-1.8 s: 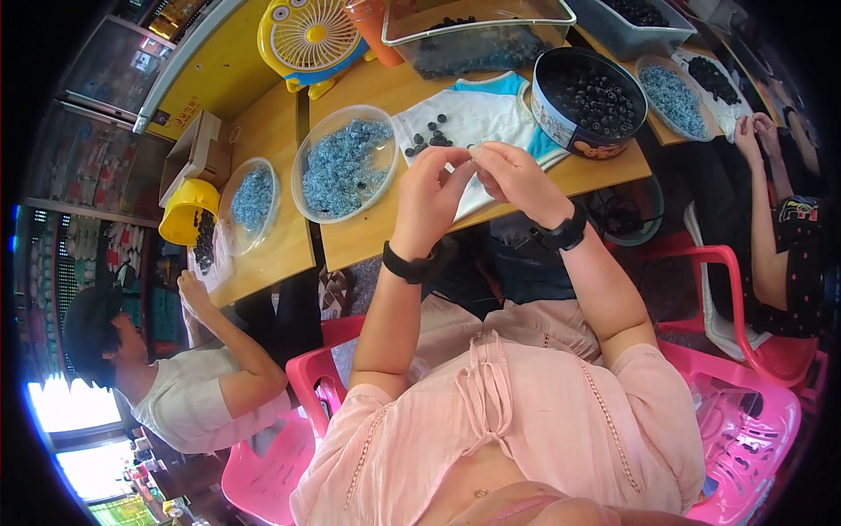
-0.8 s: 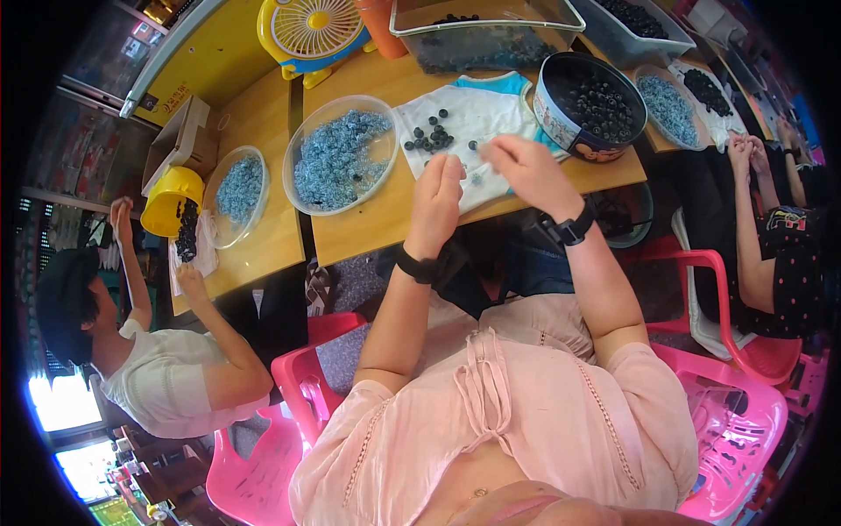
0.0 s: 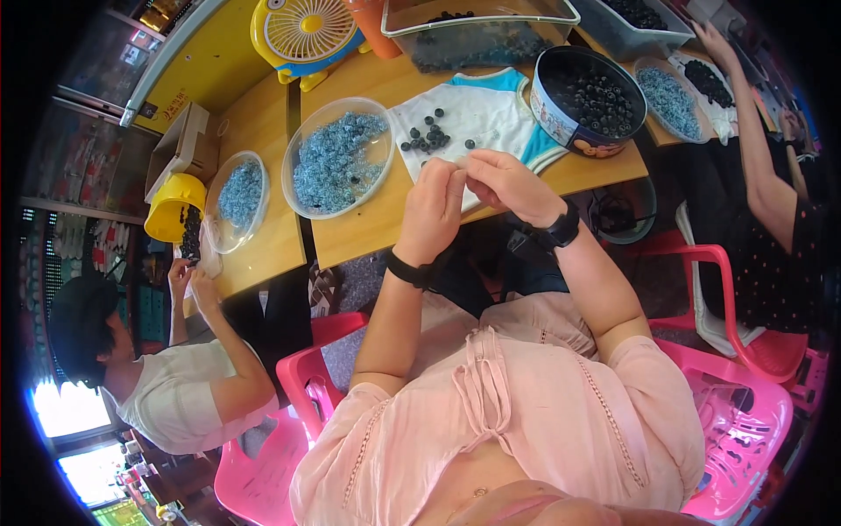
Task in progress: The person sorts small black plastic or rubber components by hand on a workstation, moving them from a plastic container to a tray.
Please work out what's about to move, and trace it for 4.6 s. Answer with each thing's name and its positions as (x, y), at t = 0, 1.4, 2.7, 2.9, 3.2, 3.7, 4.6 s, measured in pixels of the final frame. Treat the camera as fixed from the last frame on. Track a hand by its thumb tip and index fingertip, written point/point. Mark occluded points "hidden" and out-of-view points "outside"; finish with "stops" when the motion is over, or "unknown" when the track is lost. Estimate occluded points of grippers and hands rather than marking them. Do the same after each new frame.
left hand: (462, 173)/(456, 178) (444, 171)/(438, 166) (443, 166)/(457, 177) (463, 156)/(474, 169) (468, 156)/(472, 167) (456, 174)/(463, 183) (462, 169)/(458, 157)
right hand: (466, 161)/(470, 184) (492, 159)/(496, 156) (464, 164)/(462, 160) (477, 157)/(473, 155) (483, 151)/(478, 152) (472, 174)/(468, 169) (478, 149)/(477, 176)

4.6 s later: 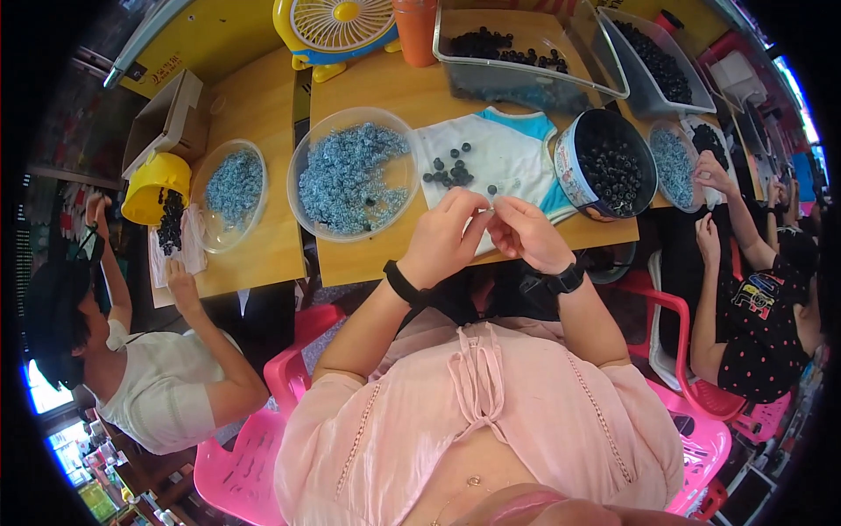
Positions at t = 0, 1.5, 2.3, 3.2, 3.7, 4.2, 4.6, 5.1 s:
small translucent blue component: (490, 206) (488, 178) (489, 183) (481, 182) hidden hidden hidden (489, 182)
left hand: (484, 215)/(483, 204) (478, 172)/(472, 195) (480, 181)/(474, 202) (471, 177)/(464, 201) (463, 173)/(460, 195) (490, 199)/(483, 202) (480, 198)/(473, 216) (489, 194)/(481, 191)
right hand: (501, 197)/(494, 221) (493, 167)/(495, 182) (495, 179)/(500, 188) (487, 182)/(491, 182) (510, 172)/(515, 165) (489, 183)/(487, 202) (486, 199)/(493, 202) (497, 169)/(498, 204)

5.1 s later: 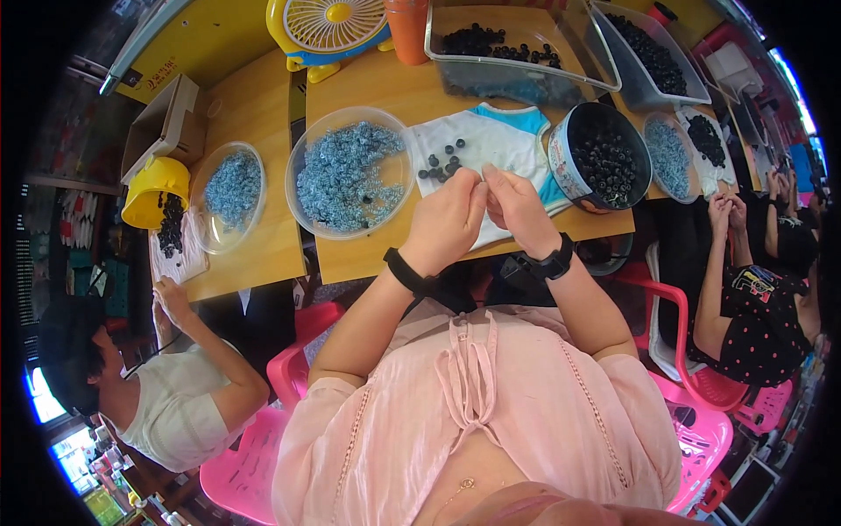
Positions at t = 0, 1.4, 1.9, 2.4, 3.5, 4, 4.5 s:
left hand: (483, 189)/(475, 186) (419, 195)/(420, 196) (447, 223)/(446, 225) (433, 228)/(434, 230) (420, 237)/(424, 235) (429, 240)/(433, 240) (424, 233)/(429, 233)
right hand: (490, 165)/(492, 199) (466, 198)/(477, 197) (480, 182)/(483, 171) (441, 178)/(438, 165) (530, 81)/(537, 63) (501, 90)/(480, 76) (494, 78)/(489, 64)

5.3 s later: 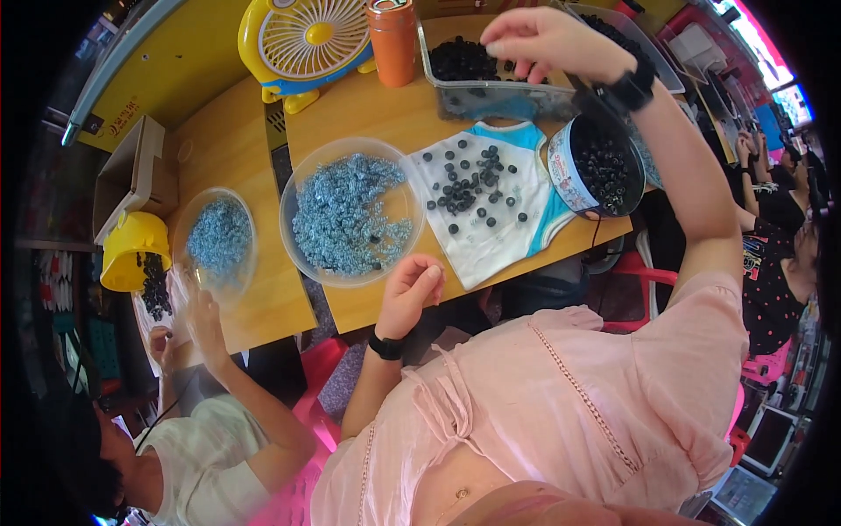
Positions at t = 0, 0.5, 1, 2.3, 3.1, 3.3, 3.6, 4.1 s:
handful of black ring components: (460, 60) (454, 75) (499, 67) (474, 167) stops
right hand: (498, 57)/(490, 47) (468, 107)/(444, 68) (511, 87)/(497, 81) (499, 165)/(488, 157) (503, 188)/(504, 187) (510, 177)/(507, 175) (538, 132)/(531, 127) (417, 204)/(401, 199)

